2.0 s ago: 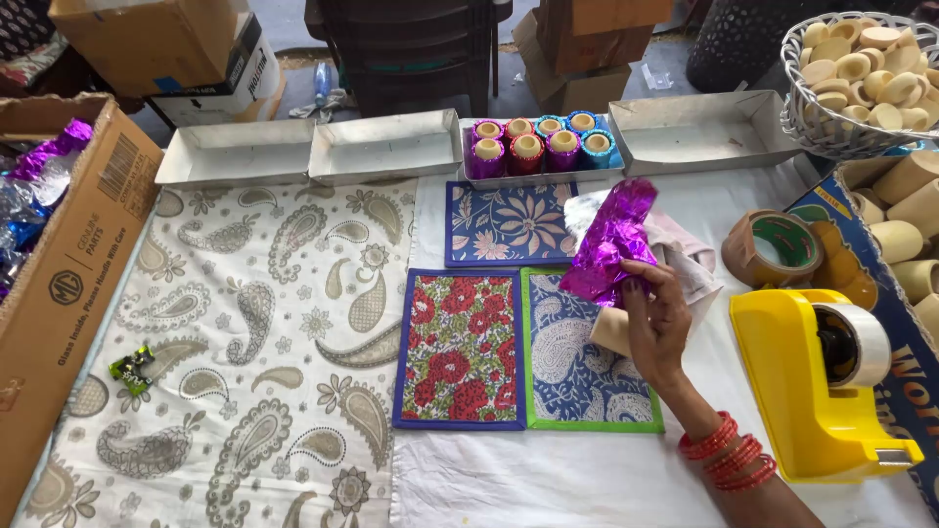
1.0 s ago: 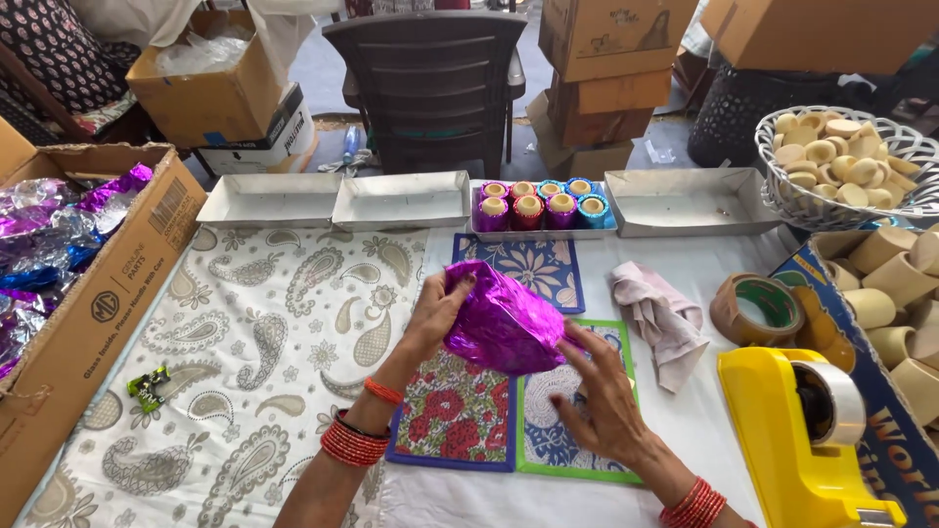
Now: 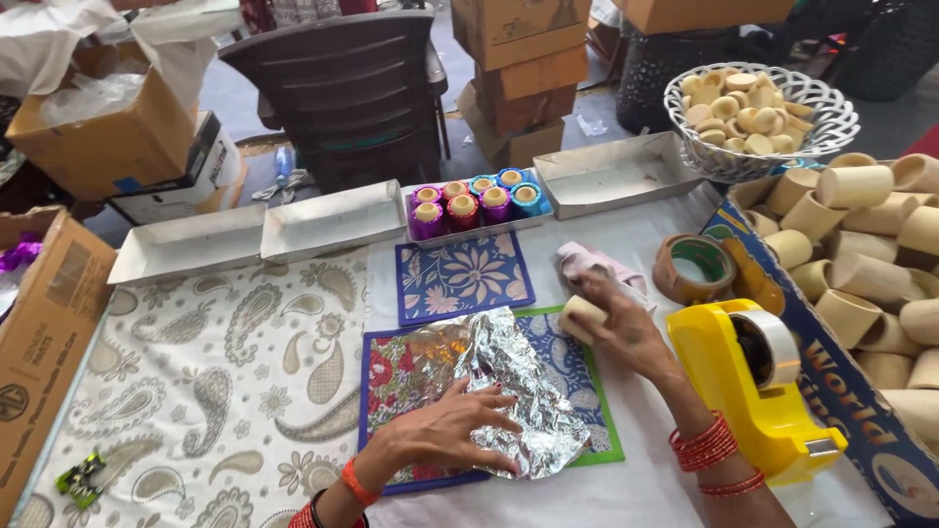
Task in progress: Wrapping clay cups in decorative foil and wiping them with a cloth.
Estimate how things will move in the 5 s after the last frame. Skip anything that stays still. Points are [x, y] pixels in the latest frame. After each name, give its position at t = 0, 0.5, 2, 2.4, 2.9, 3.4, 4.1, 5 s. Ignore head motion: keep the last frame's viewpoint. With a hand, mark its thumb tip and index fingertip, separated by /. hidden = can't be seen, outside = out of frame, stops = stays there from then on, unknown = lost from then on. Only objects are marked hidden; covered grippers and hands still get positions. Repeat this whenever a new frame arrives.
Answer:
beige cylindrical cup: [582, 318] [565, 340] [529, 389] [529, 389] [529, 389] [529, 389] [527, 386] [522, 353]
left hand: [510, 470]/[514, 436] [524, 358]/[527, 345] [522, 326]/[521, 325] [525, 330]/[524, 330] [451, 386]/[443, 380] [323, 425]/[317, 400] [390, 387]/[381, 387] [461, 337]/[462, 319]
right hand: [571, 315]/[582, 273] [639, 262]/[577, 264] [595, 288]/[545, 286] [600, 284]/[543, 292] [598, 283]/[548, 287] [580, 290]/[538, 296] [510, 391]/[500, 338] [513, 381]/[514, 324]

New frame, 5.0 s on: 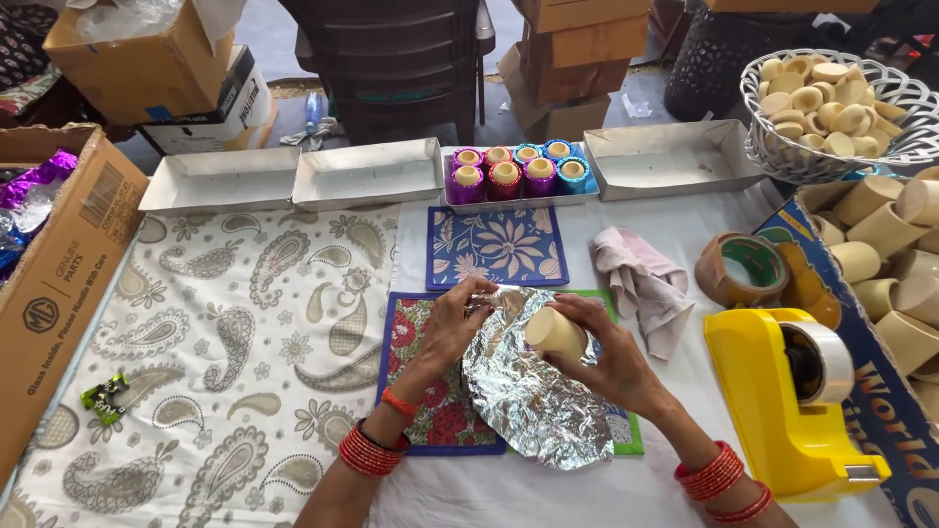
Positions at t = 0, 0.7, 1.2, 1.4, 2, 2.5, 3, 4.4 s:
purple and silver foil sheet: [531, 378] [531, 376] [536, 380] [530, 379] [530, 380] [529, 372] [526, 371] [540, 346]
beige cylindrical cup: [555, 334] [530, 361] [535, 362] [534, 360] [538, 365] [564, 363] [542, 365] [529, 355]
left hand: [490, 311]/[494, 293] [484, 297]/[485, 280] [530, 372]/[531, 338] [525, 372]/[529, 340] [531, 387]/[527, 346] [554, 391]/[554, 340] [536, 382]/[527, 348] [533, 392]/[546, 355]
right hand: [546, 363]/[554, 305] [531, 393]/[519, 325] [561, 494]/[547, 429] [558, 482]/[549, 431] [555, 469]/[564, 451] [554, 466]/[558, 452] [566, 440]/[558, 432] [571, 361]/[564, 343]

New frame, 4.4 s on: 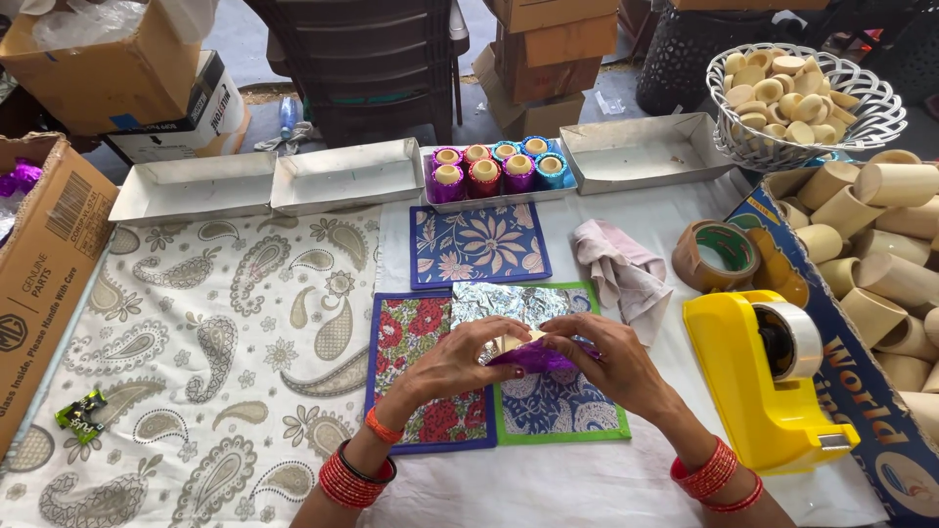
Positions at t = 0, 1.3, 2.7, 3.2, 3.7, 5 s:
purple and silver foil sheet: [525, 334] [531, 351] [525, 356] [521, 355] [526, 357] [530, 369]
beige cylindrical cup: [515, 345] hidden hidden hidden hidden [543, 370]
left hand: [520, 380]/[531, 343] [535, 395]/[529, 358] [533, 415]/[524, 364] [533, 411]/[517, 358] [538, 430]/[525, 361] [520, 396]/[534, 367]
right hand: [555, 347]/[548, 330] [539, 362]/[540, 351] [532, 353]/[529, 352] [556, 351]/[550, 336] [559, 397]/[554, 326] [571, 381]/[568, 371]

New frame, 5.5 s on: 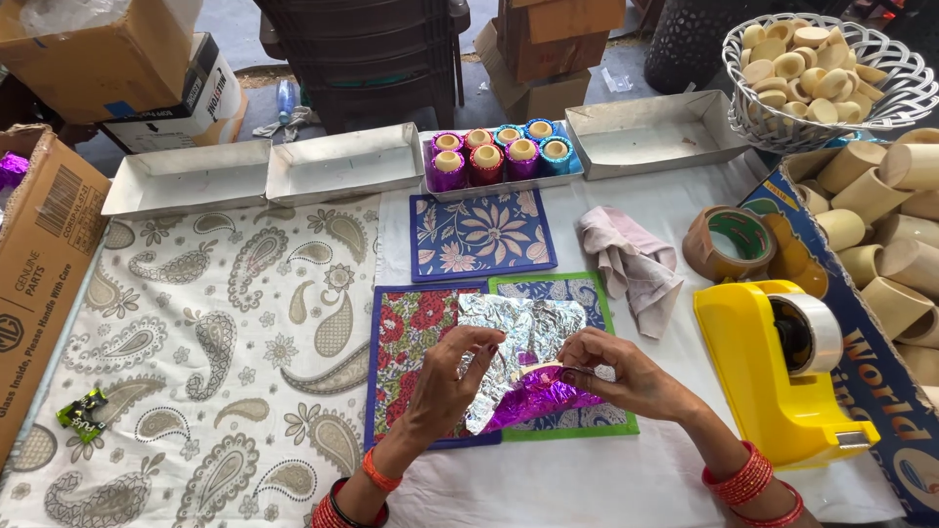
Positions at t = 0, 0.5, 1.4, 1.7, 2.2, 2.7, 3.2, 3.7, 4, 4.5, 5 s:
purple and silver foil sheet: [528, 370] [535, 359] [548, 356] [547, 350] [544, 353] [540, 353] [536, 359] [534, 359] stops
left hand: [492, 350]/[500, 339] [561, 429]/[558, 395] [555, 420]/[569, 369] [562, 415]/[576, 365] [550, 412]/[559, 363] [545, 411]/[549, 355] [541, 416]/[539, 357] [534, 414]/[535, 356] [536, 410]/[528, 349] [539, 393]/[520, 341] [539, 383]/[517, 345]
right hand: [568, 382]/[564, 367] [571, 381]/[568, 364] [573, 362]/[572, 361] [576, 350]/[571, 363] [570, 355]/[559, 353] [584, 371]/[578, 345] [566, 392]/[566, 349] [551, 407]/[543, 355] [552, 400]/[548, 354] [551, 393]/[544, 344] [542, 397]/[535, 356]

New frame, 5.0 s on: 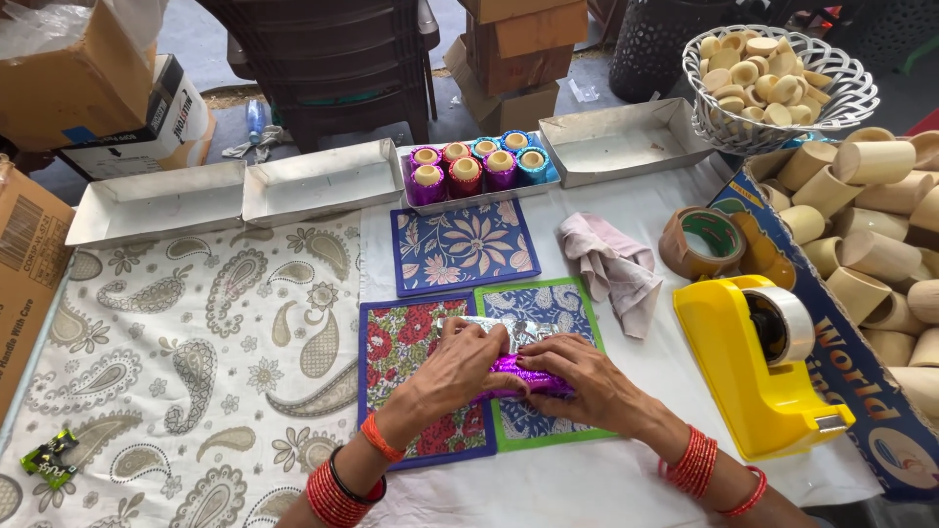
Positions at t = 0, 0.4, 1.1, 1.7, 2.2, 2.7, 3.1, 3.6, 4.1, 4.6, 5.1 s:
purple and silver foil sheet: [514, 367] [515, 366] [510, 369] [517, 356] [512, 342] [499, 343] [504, 335] [506, 316] [518, 298] [532, 310] [540, 316]
left hand: [527, 390]/[503, 353] [526, 382]/[499, 355] [524, 386]/[478, 370] [528, 392]/[526, 336] [517, 364]/[507, 323] [515, 346]/[504, 319] [525, 364]/[519, 293] [510, 340]/[509, 267] [517, 283]/[517, 271] [527, 304]/[531, 283] [520, 313]/[536, 291]
right hand: [531, 404]/[522, 363] [532, 402]/[522, 361] [535, 404]/[519, 356] [536, 391]/[528, 345] [535, 356]/[520, 323] [527, 371]/[518, 321] [528, 359]/[517, 317] [533, 346]/[537, 287] [577, 322]/[585, 288] [533, 369]/[550, 297] [536, 381]/[553, 303]

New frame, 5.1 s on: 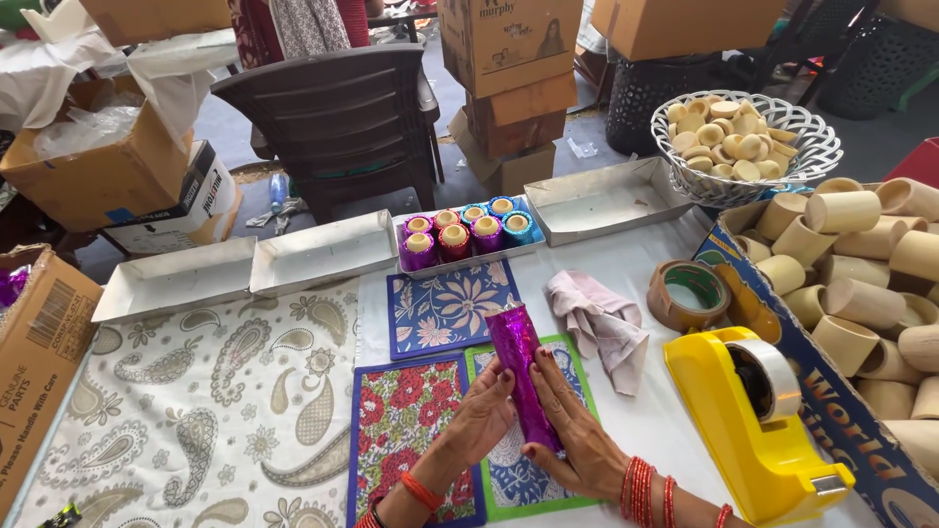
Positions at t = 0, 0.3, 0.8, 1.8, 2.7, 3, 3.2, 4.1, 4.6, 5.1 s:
purple and silver foil sheet: [527, 378] [529, 374] [519, 381] [540, 415] [555, 423] [553, 416] [551, 418] stops
beige cylindrical cup: hidden hidden hidden [542, 387] [566, 426] [565, 415] [564, 414] [550, 384] hidden hidden
left hand: [508, 376]/[525, 352] [511, 372]/[523, 345] [506, 370]/[513, 351] [543, 432]/[538, 379] [566, 458]/[544, 389] [568, 454]/[545, 386] [575, 452]/[548, 387] [568, 438]/[530, 375] [570, 442]/[530, 380] [574, 453]/[529, 388]
right hand: [524, 445]/[537, 366] [531, 427]/[532, 368] [527, 439]/[518, 382] [555, 422]/[537, 386] [578, 468]/[579, 370] [578, 440]/[573, 372] [579, 428]/[570, 367] [567, 434]/[587, 399] [556, 441]/[555, 399] [561, 445]/[559, 413]

